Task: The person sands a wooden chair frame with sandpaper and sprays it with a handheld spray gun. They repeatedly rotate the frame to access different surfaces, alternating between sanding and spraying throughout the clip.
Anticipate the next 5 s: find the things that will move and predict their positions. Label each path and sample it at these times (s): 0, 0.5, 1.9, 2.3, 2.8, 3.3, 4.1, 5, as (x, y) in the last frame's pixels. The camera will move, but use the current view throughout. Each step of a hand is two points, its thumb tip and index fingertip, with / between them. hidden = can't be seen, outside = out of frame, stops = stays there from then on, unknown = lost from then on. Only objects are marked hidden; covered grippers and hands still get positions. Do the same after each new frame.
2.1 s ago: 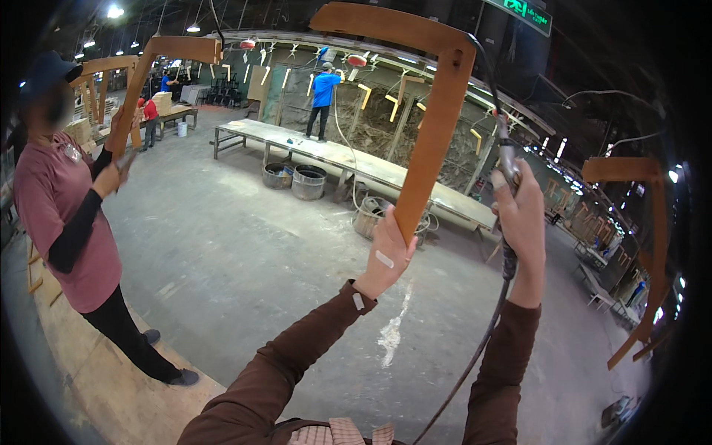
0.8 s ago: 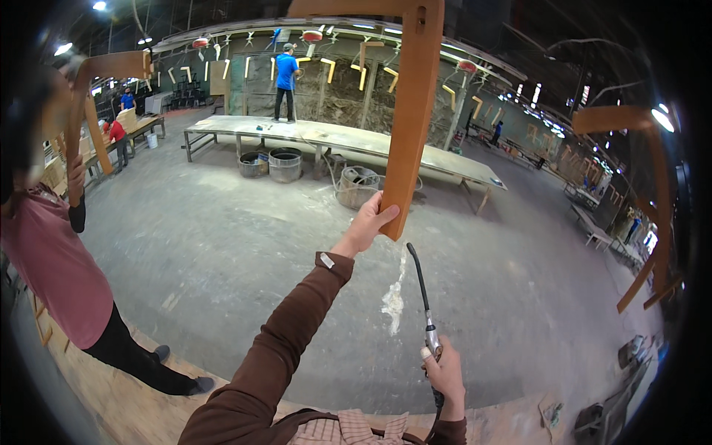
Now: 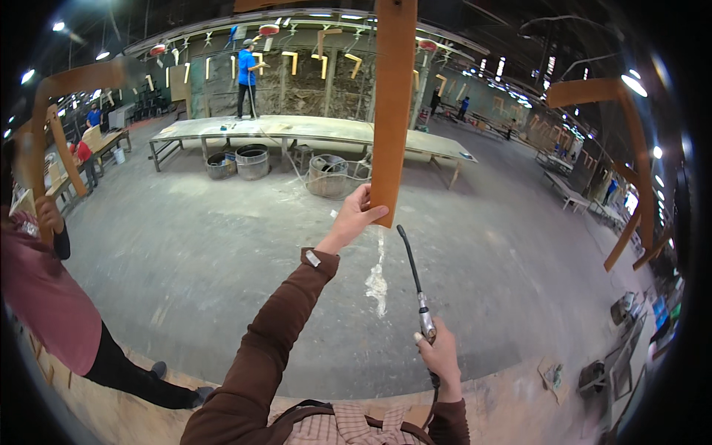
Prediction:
L-shaped wooden chair frame: (394, 89) (558, 174) stops
L-shaped wooden chair frame: (39, 133) (39, 133) (39, 133) (39, 133) (39, 133) (39, 133) (158, 121) (97, 200)
long-nozzle spray gun with hose: (427, 324) (383, 342) (296, 371) (306, 367) (310, 363) (317, 357) (121, 416) outside
left hand: (386, 208)/(383, 191) (334, 289)/(349, 287) (246, 346)/(260, 351) (247, 344)/(260, 342) (238, 350)/(247, 348) (171, 307)/(157, 299) (205, 176)/(226, 178) (152, 210)/(202, 207)
right hand: (417, 337)/(425, 328) (378, 354)/(381, 342) (305, 386)/(299, 369) (315, 382)/(307, 366) (317, 378)/(310, 362) (322, 373)/(314, 357) (133, 398)/(114, 389) (221, 319)/(212, 281)

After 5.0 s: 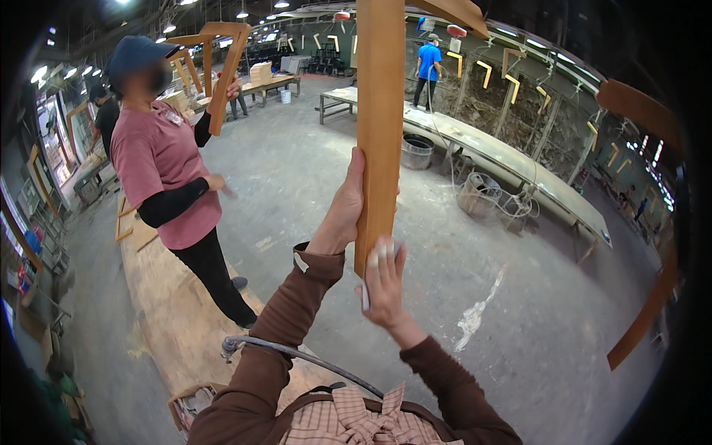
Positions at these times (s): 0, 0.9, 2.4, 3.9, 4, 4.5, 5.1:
L-shaped wooden chair frame: (380, 100) (378, 89) (365, 63) (394, 73) (393, 73) (394, 60) (414, 67)
gray sandpaper pad: (366, 291) (386, 237) (464, 29) (483, 41) (483, 42) (486, 34) (512, 49)
left hand: (349, 146)/(393, 167) (348, 163)/(394, 160) (363, 199)/(376, 182) (378, 218)/(385, 200) (378, 217)/(385, 200) (377, 211)/(386, 194) (383, 214)/(392, 197)
right hand: (357, 269)/(371, 233) (348, 252)/(354, 216) (448, 30)/(464, 13) (464, 64)/(451, 46) (464, 64)/(451, 47) (469, 57)/(453, 24) (493, 66)/(480, 44)

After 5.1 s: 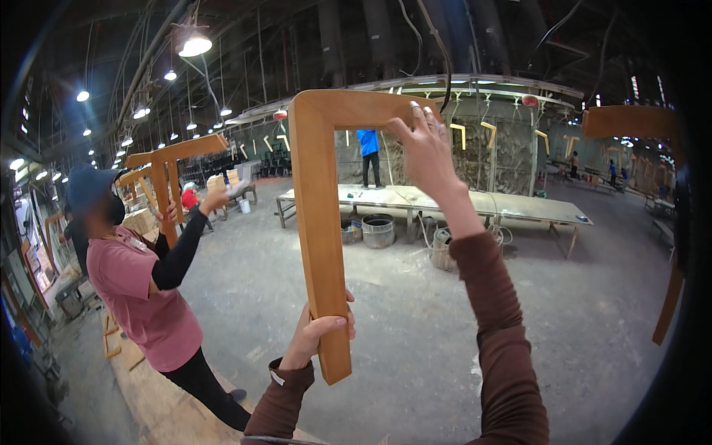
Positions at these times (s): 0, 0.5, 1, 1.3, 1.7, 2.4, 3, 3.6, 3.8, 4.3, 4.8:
L-shaped wooden chair frame: (318, 200) (324, 206) (338, 210) (339, 209) (364, 212) (358, 192) (493, 161) (496, 209) (492, 159) (500, 211) (500, 213)
gray sandpaper pad: (423, 117) (437, 121) (404, 110) (454, 120) (432, 115) hidden hidden (425, 104) (328, 100) (438, 119) (424, 105)
left hand: (343, 319)/(349, 300) (343, 328)/(351, 307) (357, 327)/(366, 306) (350, 328)/(363, 308) (370, 323)/(386, 306) (325, 301)/(370, 300) (478, 311)/(458, 288) (474, 329)/(468, 299) (473, 322)/(464, 297) (471, 324)/(466, 299) (470, 326)/(464, 304)
right hand: (410, 142)/(393, 126) (427, 139)/(427, 99) (391, 134)/(390, 93) (445, 139)/(446, 103) (435, 148)/(421, 109) (524, 182)/(519, 155) (544, 137)/(524, 94) (439, 131)/(410, 90) (345, 121)/(314, 91) (449, 138)/(414, 103) (451, 133)/(407, 99)

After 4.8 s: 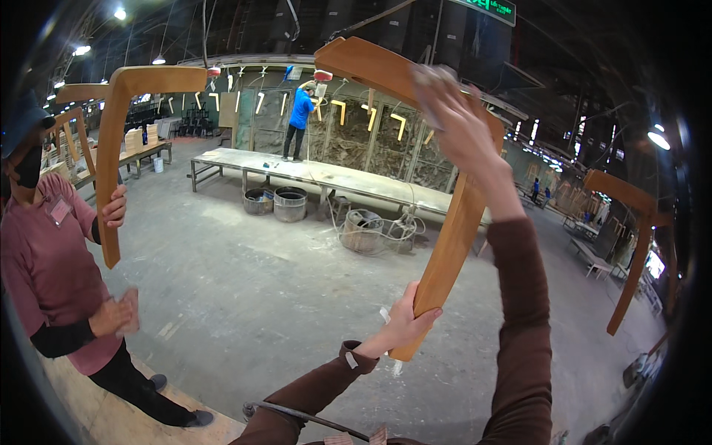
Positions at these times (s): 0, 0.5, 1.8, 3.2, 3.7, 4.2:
L-shaped wooden chair frame: (467, 206) (492, 183) (491, 211) (519, 230) (554, 232) (554, 232)
long-nozzle spray gun with hose: (249, 409) (249, 409) (249, 409) (249, 409) (249, 409) (332, 348)
gray sandpaper pad: (434, 89) (337, 58) (438, 342) (339, 420) (379, 399) (420, 401)
left hand: (439, 310)/(429, 288) (453, 316)/(440, 294) (439, 287)/(462, 296) (440, 318)/(464, 330) (339, 402)/(366, 397) (348, 375)/(350, 378)
right hand: (450, 123)/(421, 78) (339, 82)/(319, 48) (423, 341)/(442, 312) (362, 408)/(345, 421) (392, 395)/(379, 399) (415, 407)/(412, 391)

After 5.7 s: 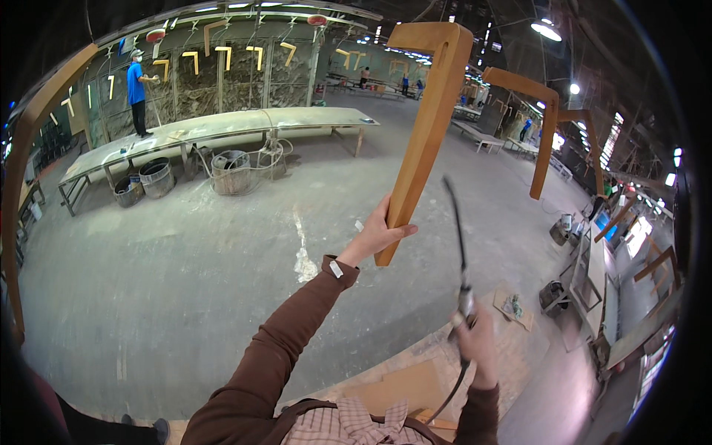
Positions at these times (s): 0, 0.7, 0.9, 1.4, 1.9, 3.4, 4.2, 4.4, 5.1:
L-shaped wooden chair frame: (434, 117) (426, 92) (468, 126) stops
L-shaped wooden chair frame: (20, 156) (20, 156) (20, 156) (35, 145) (59, 142) (66, 147) (59, 156) (60, 148) (221, 110)
long-nozzle spray gun with hose: (466, 306) (472, 245) (405, 253) (184, 240) (155, 239) (231, 184) (159, 208) (199, 188) (345, 184)
gray sandpaper pad: (456, 329) (465, 270) (413, 268) (240, 256) (212, 260) (264, 222) (226, 235) (253, 224) (347, 223)
left hand: (417, 227)/(404, 193) (378, 244)/(370, 203) (273, 182)/(252, 145) (44, 172)/(31, 161) (61, 178)/(47, 155) (78, 174)/(84, 168) (85, 225)/(88, 212) (83, 228)/(93, 217) (230, 219)/(233, 185)
right hand: (452, 315)/(462, 300) (471, 249)/(470, 229) (419, 258)/(415, 233) (225, 244)/(219, 217) (186, 249)/(188, 226) (233, 192)/(240, 173) (202, 215)/(202, 188) (224, 204)/(224, 177) (354, 194)/(349, 170)

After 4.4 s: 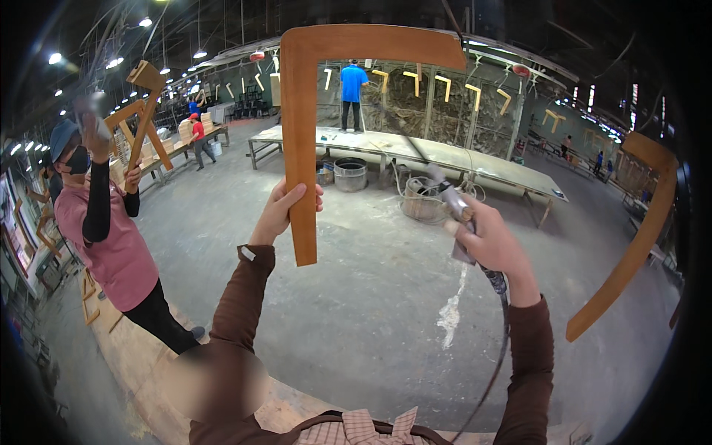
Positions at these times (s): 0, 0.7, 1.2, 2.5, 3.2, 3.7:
L-shaped wooden chair frame: (298, 111) (477, 149) (462, 129) (508, 159) (519, 165) (509, 213)
long-nozzle spray gun with hose: (456, 204) (573, 253) (417, 152) (265, 315) (301, 351) (301, 351)
gray sandpaper pad: (463, 250) (536, 280) (423, 205) hidden (518, 223) (538, 131)
left hand: (301, 183)/(312, 179) (451, 237)/(457, 212) (457, 204)/(438, 186) (505, 235)/(512, 232) (469, 236)/(497, 240) (472, 244)/(502, 264)
right hand: (449, 224)/(453, 202) (552, 257)/(552, 236) (410, 172)/(423, 162) (268, 301)/(269, 288) (475, 253)/(496, 219) (502, 157)/(515, 116)

